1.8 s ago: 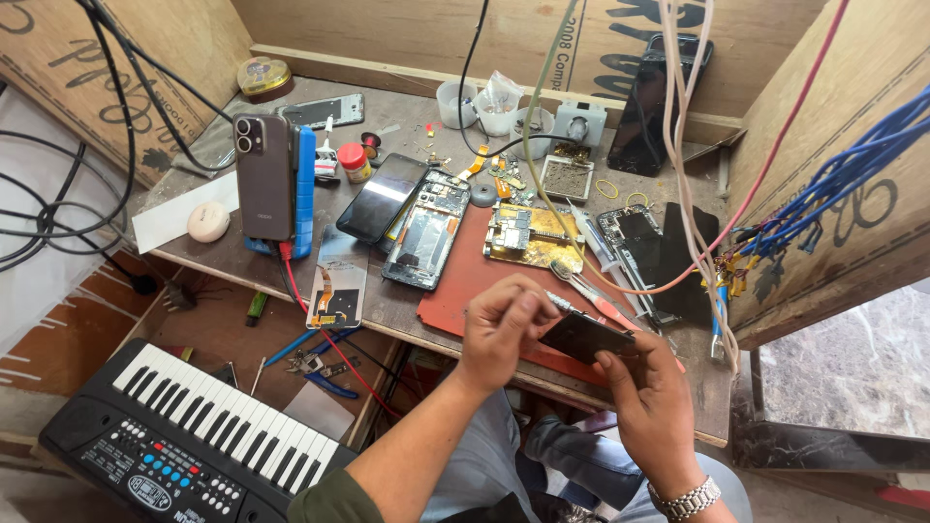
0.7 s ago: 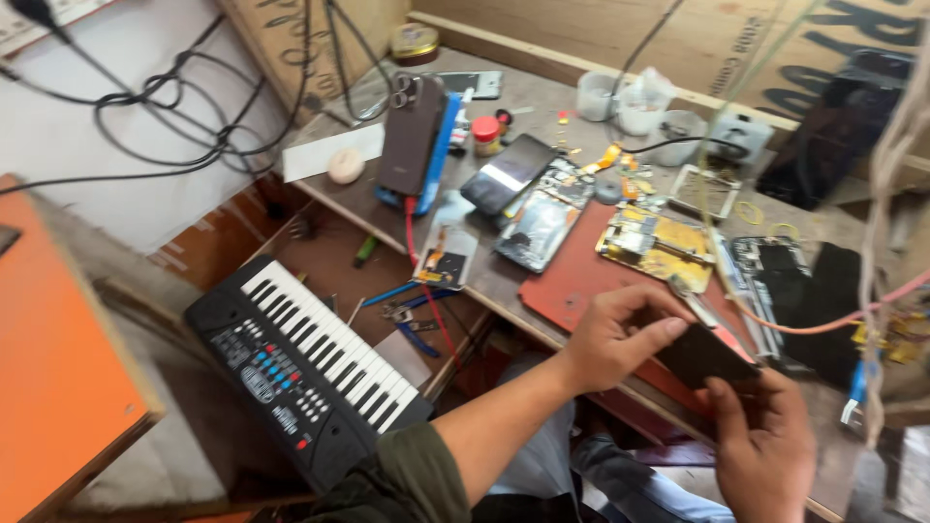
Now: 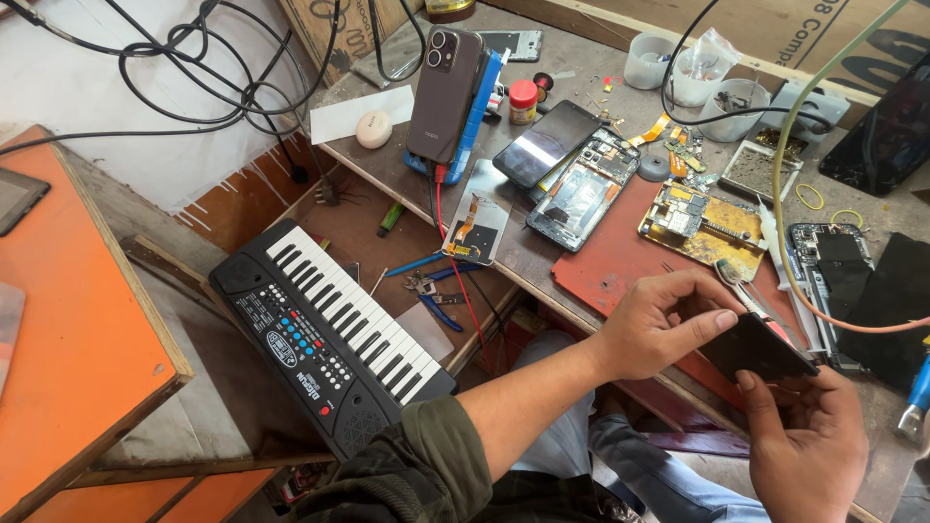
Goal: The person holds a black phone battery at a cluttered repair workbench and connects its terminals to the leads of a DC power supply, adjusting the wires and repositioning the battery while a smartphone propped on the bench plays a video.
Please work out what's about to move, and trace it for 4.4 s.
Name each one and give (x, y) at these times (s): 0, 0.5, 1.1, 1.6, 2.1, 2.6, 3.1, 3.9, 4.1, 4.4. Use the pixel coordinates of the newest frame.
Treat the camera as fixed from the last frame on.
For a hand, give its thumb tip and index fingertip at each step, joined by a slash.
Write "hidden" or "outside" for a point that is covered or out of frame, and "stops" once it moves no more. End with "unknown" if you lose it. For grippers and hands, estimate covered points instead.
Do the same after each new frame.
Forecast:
black phone battery: (756, 350) (754, 349) (745, 347) (747, 349) (747, 351) (745, 348) (738, 344) (750, 336) (753, 337) (749, 345)
small metal blade: hidden hidden hidden hidden hidden hidden (517, 338) (770, 366) (765, 371) (798, 367)
blue-handled pliers: (433, 296) (433, 296) (433, 296) (433, 301) (408, 276) (430, 261) stops
left hand: (726, 320)/(730, 320) (727, 315)/(733, 311) (428, 324)/(433, 317) (428, 276)/(425, 264) (395, 249)/(388, 237) (416, 290)/(421, 287) (504, 339)/(514, 327) (757, 361)/(769, 349) (763, 366)/(776, 356) (734, 351)/(735, 342)
right hand: (747, 381)/(783, 368) (745, 379)/(774, 373) (748, 380)/(776, 377) (748, 381)/(778, 369) (748, 382)/(778, 374) (748, 381)/(776, 372) (744, 379)/(770, 371) (764, 378)/(800, 364) (761, 381)/(790, 374) (803, 383)/(814, 380)

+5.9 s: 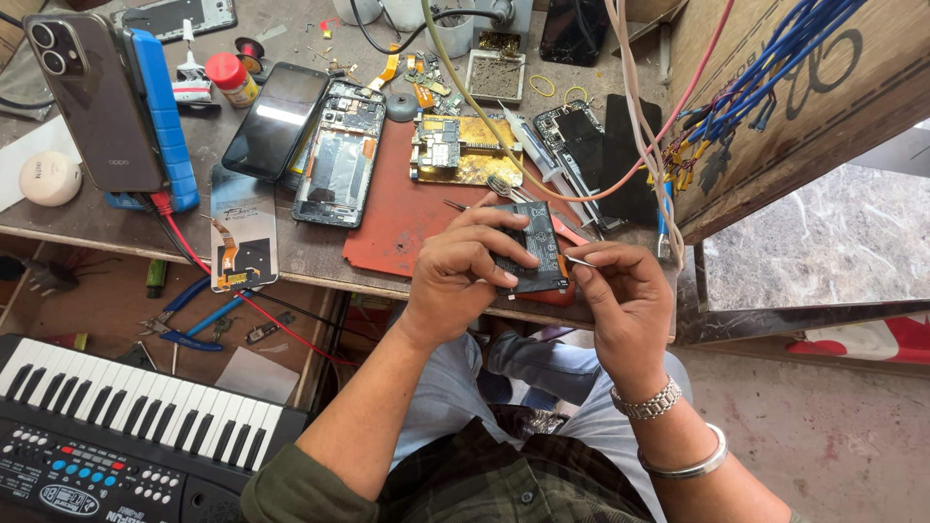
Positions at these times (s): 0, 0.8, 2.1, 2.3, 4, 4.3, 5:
black phone battery: (529, 248) (533, 263) hidden hidden hidden (551, 331) (552, 316)
small metal blade: (577, 261) (577, 261) (571, 266) (571, 265) (570, 267) (588, 254) (591, 274)
left hand: (508, 280)/(502, 289) (508, 275)/(517, 260) unknown
right hand: (585, 269)/(593, 260) (583, 270)/(589, 260) (579, 276)/(587, 265) (578, 277)/(586, 266) (577, 278)/(584, 266) (602, 269)/(603, 256) (618, 294)/(604, 273)

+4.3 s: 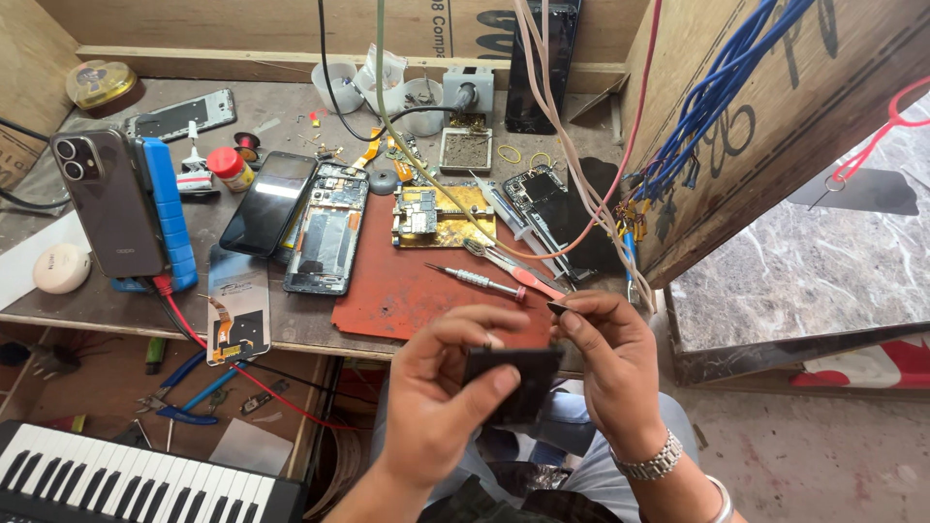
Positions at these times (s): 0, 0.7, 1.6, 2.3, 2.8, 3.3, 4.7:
black phone battery: (513, 385) (521, 370) (525, 305) (524, 311) stops
small metal blade: (557, 307) (557, 326) hidden hidden hidden hidden hidden
blue power supply leads: (697, 116) (697, 116) (697, 116) (706, 108) (741, 73) (704, 78) (751, 88)
white cable bundle: (561, 138) (561, 138) (552, 90) (545, 60) stops
left hand: (515, 378)/(500, 347) (517, 356)/(499, 331) (526, 286)/(510, 267) (525, 296)/(511, 277) (524, 296)/(509, 278) (519, 294)/(502, 274) (516, 294)/(500, 274)
right hand: (570, 320)/(571, 308) (583, 344)/(569, 324) (667, 306)/(672, 280) (649, 268)/(666, 222) (764, 280)/(752, 233) (669, 208)/(661, 164) (754, 241)/(781, 224)

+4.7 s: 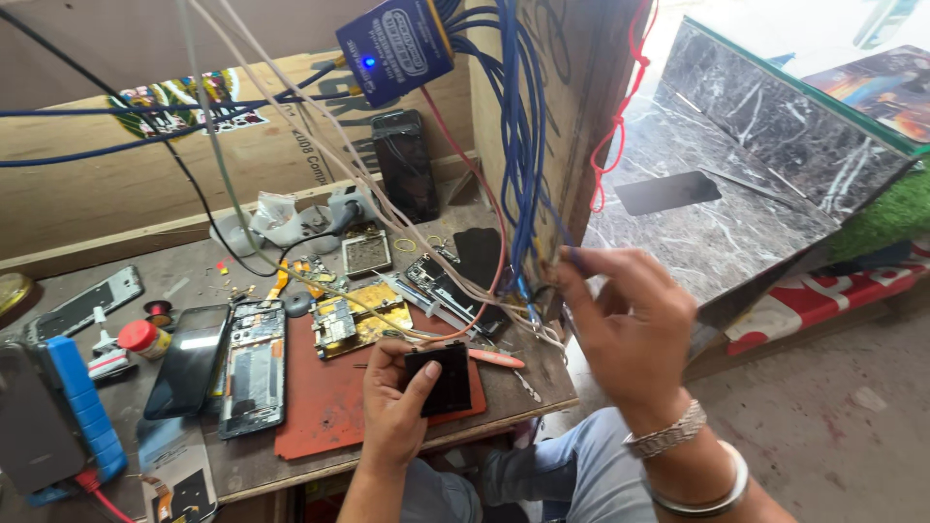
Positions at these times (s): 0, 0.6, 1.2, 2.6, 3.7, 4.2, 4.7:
blue power supply leads: (523, 167) (510, 179) (512, 167) (501, 168) (504, 183) (505, 182) (497, 179)
right hand: (561, 269)/(572, 252) (648, 270)/(592, 233) (598, 264)/(566, 225) (564, 271)/(556, 245) (534, 291)/(511, 272) (537, 311)/(531, 297) (553, 291)/(537, 269)

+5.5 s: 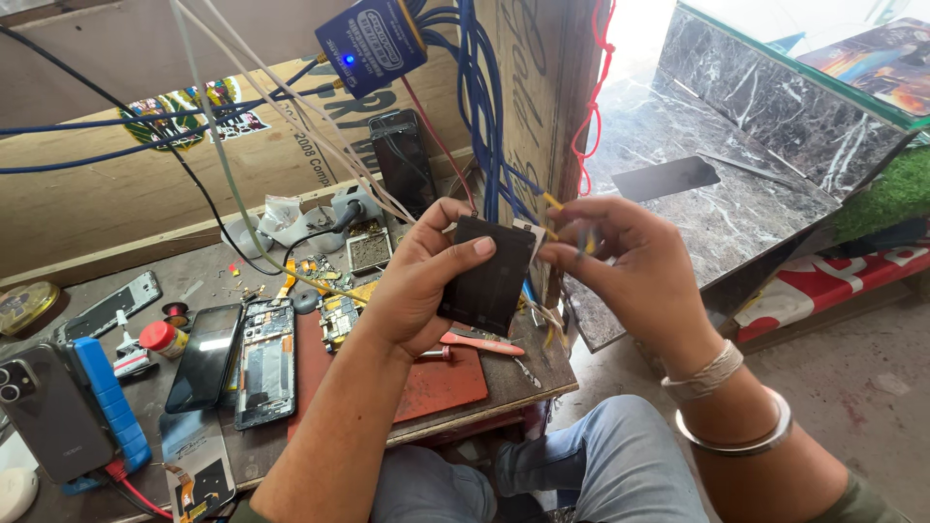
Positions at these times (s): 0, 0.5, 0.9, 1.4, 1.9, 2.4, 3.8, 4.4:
black phone battery: (488, 275) (496, 269) (488, 274) (464, 268) (470, 312) (516, 320) (483, 333) (507, 352)
blue power supply leads: (490, 145) (490, 142) (487, 141) (490, 144) (496, 162) (495, 163) (494, 169) (496, 176)
left hand: (484, 240)/(471, 217) (496, 239)/(487, 217) (485, 241)/(471, 217) (455, 237)/(443, 212) (468, 295)/(449, 276) (510, 296)/(494, 272) (486, 316)/(464, 299) (504, 331)/(485, 311)
right hand: (550, 258)/(554, 222) (554, 264)/(551, 242) (556, 248)/(545, 224) (564, 242)/(540, 219) (567, 279)/(572, 220) (576, 284)/(590, 216) (564, 279)/(550, 269) (572, 268)/(569, 245)

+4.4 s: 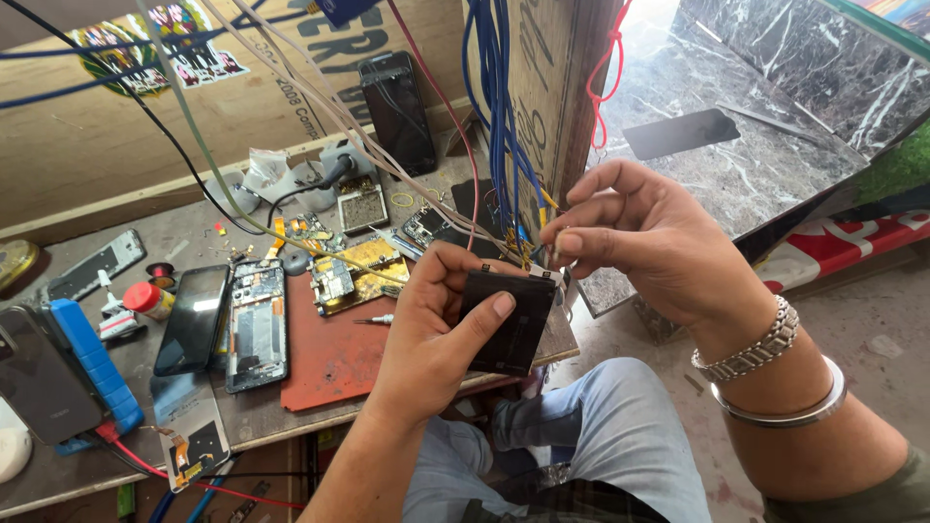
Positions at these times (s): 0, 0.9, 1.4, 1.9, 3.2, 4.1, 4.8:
blue power supply leads: (498, 123) (498, 147) (497, 146) (496, 145) (495, 134) stops
right hand: (582, 230)/(579, 204) (570, 237)/(562, 226) (566, 241)/(561, 231) (563, 245)/(555, 234) (583, 231)/(571, 230) (574, 283)/(557, 250) (572, 260)/(566, 253)

